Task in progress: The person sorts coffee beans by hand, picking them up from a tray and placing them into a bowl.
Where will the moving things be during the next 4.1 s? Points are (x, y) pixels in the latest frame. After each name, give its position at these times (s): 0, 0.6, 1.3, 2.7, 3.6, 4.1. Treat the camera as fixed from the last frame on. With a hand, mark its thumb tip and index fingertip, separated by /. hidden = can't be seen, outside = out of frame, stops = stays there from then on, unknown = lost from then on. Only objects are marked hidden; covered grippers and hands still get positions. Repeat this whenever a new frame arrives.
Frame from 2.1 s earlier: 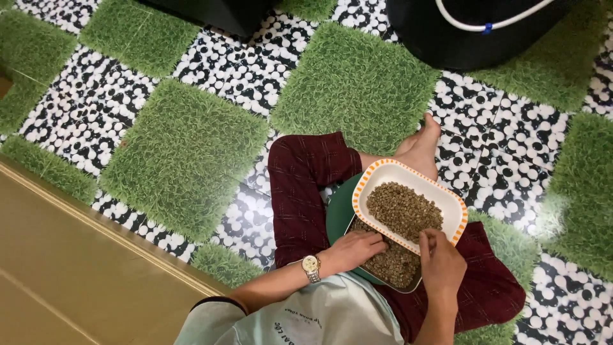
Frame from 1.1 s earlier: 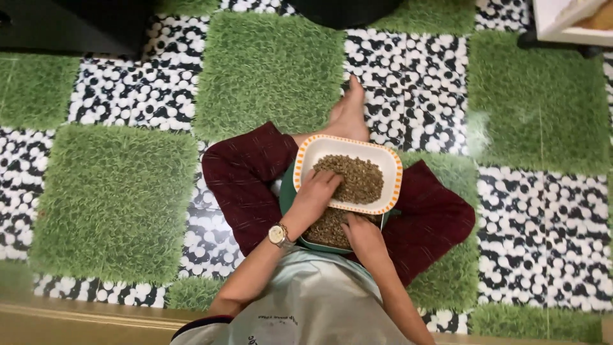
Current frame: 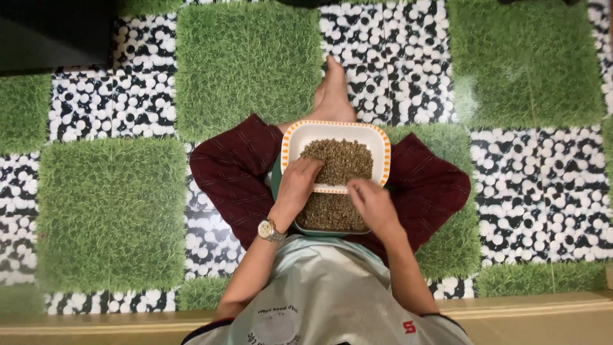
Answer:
left hand: (318, 168)/(324, 163) (321, 165)/(320, 155) (340, 180)/(338, 166) (321, 157)/(320, 153) (327, 211)/(322, 200) (331, 208)/(333, 199)
right hand: (350, 189)/(348, 186) (360, 163)/(358, 148) (355, 178)/(353, 159) (350, 181)/(348, 164) (343, 214)/(348, 195) (340, 210)/(338, 200)

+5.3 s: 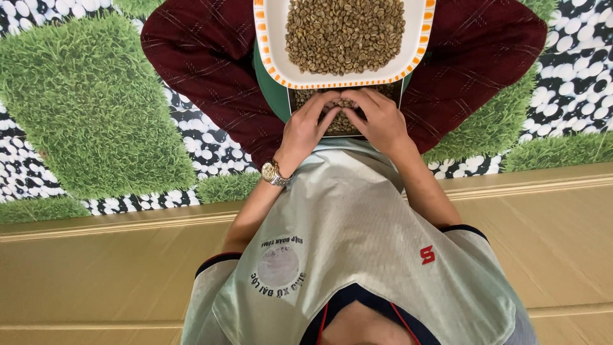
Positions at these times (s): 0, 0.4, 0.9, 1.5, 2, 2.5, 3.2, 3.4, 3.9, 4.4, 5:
small bunch of coffee beans: (340, 103) (341, 103) (341, 108) (300, 55) (302, 59) hidden hidden hidden hidden hidden hidden
left hand: (337, 107)/(340, 93) (337, 107)/(342, 97) (339, 109)/(343, 102) (302, 66)/(292, 43) (302, 71)/(294, 46) (300, 71)/(290, 48) (335, 103)/(334, 88) (336, 105)/(340, 87) (339, 111)/(336, 90) (312, 102)/(324, 90) (314, 105)/(326, 90)
right hand: (347, 105)/(343, 93) (351, 103)/(343, 96) (349, 106)/(343, 99) (305, 66)/(298, 42) (307, 67)/(298, 46) (319, 49)/(299, 30) (350, 105)/(349, 84) (352, 104)/(346, 88) (345, 109)/(342, 89) (365, 93)/(347, 86) (368, 96)/(345, 87)

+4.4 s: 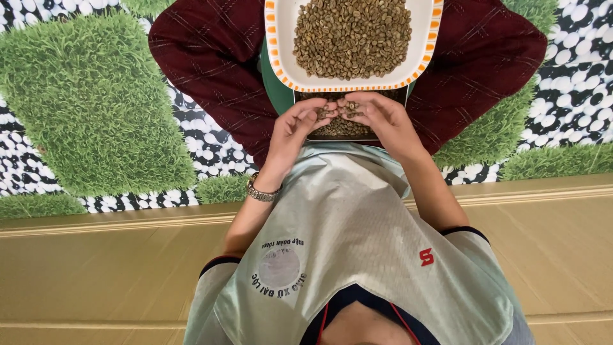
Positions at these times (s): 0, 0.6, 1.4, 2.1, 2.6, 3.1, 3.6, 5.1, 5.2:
handful of coffee beans: (340, 108) (339, 109) (309, 37) hidden hidden hidden hidden hidden hidden
left hand: (313, 111)/(325, 99) (315, 114)/(327, 100) (287, 61)/(288, 27) (290, 53)/(287, 9) (331, 117)/(330, 116) (329, 98)/(320, 90) (325, 100)/(319, 83) (335, 57)/(337, 38) (337, 55)/(339, 36)
right hand: (366, 104)/(348, 97) (369, 107)/(347, 97) (351, 40)/(320, 12) (340, 40)/(315, 3) (348, 119)/(339, 95) (353, 95)/(360, 60) (346, 96)/(349, 58) (342, 60)/(349, 45) (344, 58)/(348, 44)

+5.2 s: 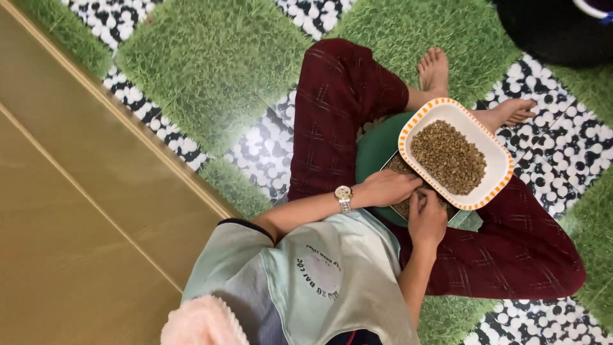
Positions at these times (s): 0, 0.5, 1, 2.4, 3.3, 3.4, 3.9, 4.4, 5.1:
left hand: (407, 192)/(416, 185) (405, 188)/(411, 181) (405, 186)/(413, 182) (408, 186)/(409, 183) (441, 183)/(452, 167) (433, 176)/(444, 162) (401, 197)/(406, 187) (408, 194)/(414, 190) (411, 191)/(414, 189)
right hand: (416, 196)/(421, 193) (414, 192)/(419, 189) (414, 192)/(419, 189) (420, 192)/(422, 189) (450, 190)/(462, 186) (453, 199)/(465, 196) (413, 206)/(423, 197) (417, 201)/(422, 195) (417, 201)/(421, 195)

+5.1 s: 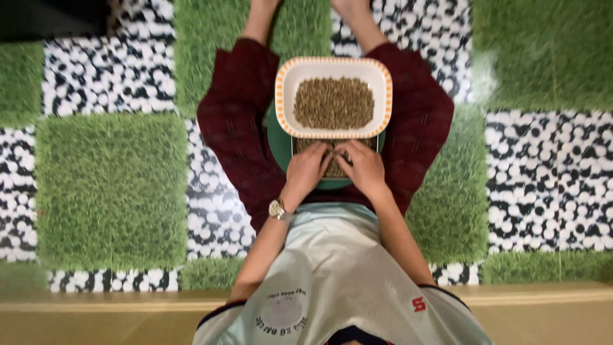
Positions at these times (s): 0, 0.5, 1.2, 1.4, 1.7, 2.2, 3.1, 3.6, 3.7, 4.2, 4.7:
left hand: (328, 155)/(329, 150) (328, 154)/(328, 150) (327, 153)/(326, 153) (327, 152)/(325, 153) (328, 154)/(326, 150) (329, 154)/(326, 150) (323, 127)/(326, 127) (325, 131)/(323, 131) (331, 148)/(329, 143) (327, 154)/(325, 138) (329, 157)/(331, 149)
right hand: (340, 158)/(337, 151) (338, 154)/(337, 147) (337, 155)/(335, 148) (337, 155)/(335, 148) (337, 154)/(333, 148) (336, 155)/(332, 150) (347, 132)/(344, 127) (343, 140)/(341, 130) (342, 148)/(342, 138) (338, 154)/(338, 140) (341, 157)/(340, 152)

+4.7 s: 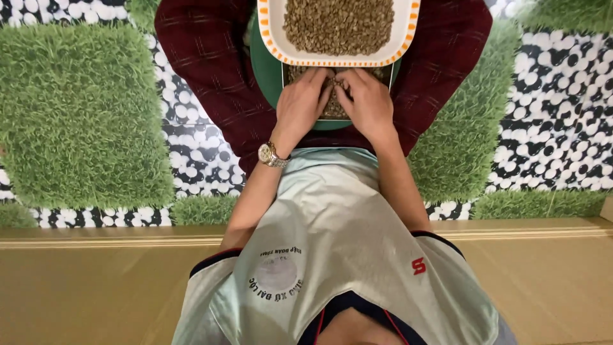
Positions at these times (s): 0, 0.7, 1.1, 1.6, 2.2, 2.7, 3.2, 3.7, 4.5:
left hand: (326, 86)/(330, 76) (328, 88)/(333, 80) (330, 84)/(333, 80) (329, 81)/(333, 80) (310, 42)/(313, 32) (327, 85)/(320, 78) (326, 84)/(324, 73) (329, 85)/(326, 80) (329, 92)/(326, 80)
right hand: (341, 86)/(340, 79) (340, 90)/(338, 82) (340, 88)/(337, 83) (339, 90)/(338, 85) (345, 97)/(347, 84) (355, 91)/(364, 68) (340, 89)/(340, 67) (343, 89)/(340, 73) (406, 55)/(404, 47)

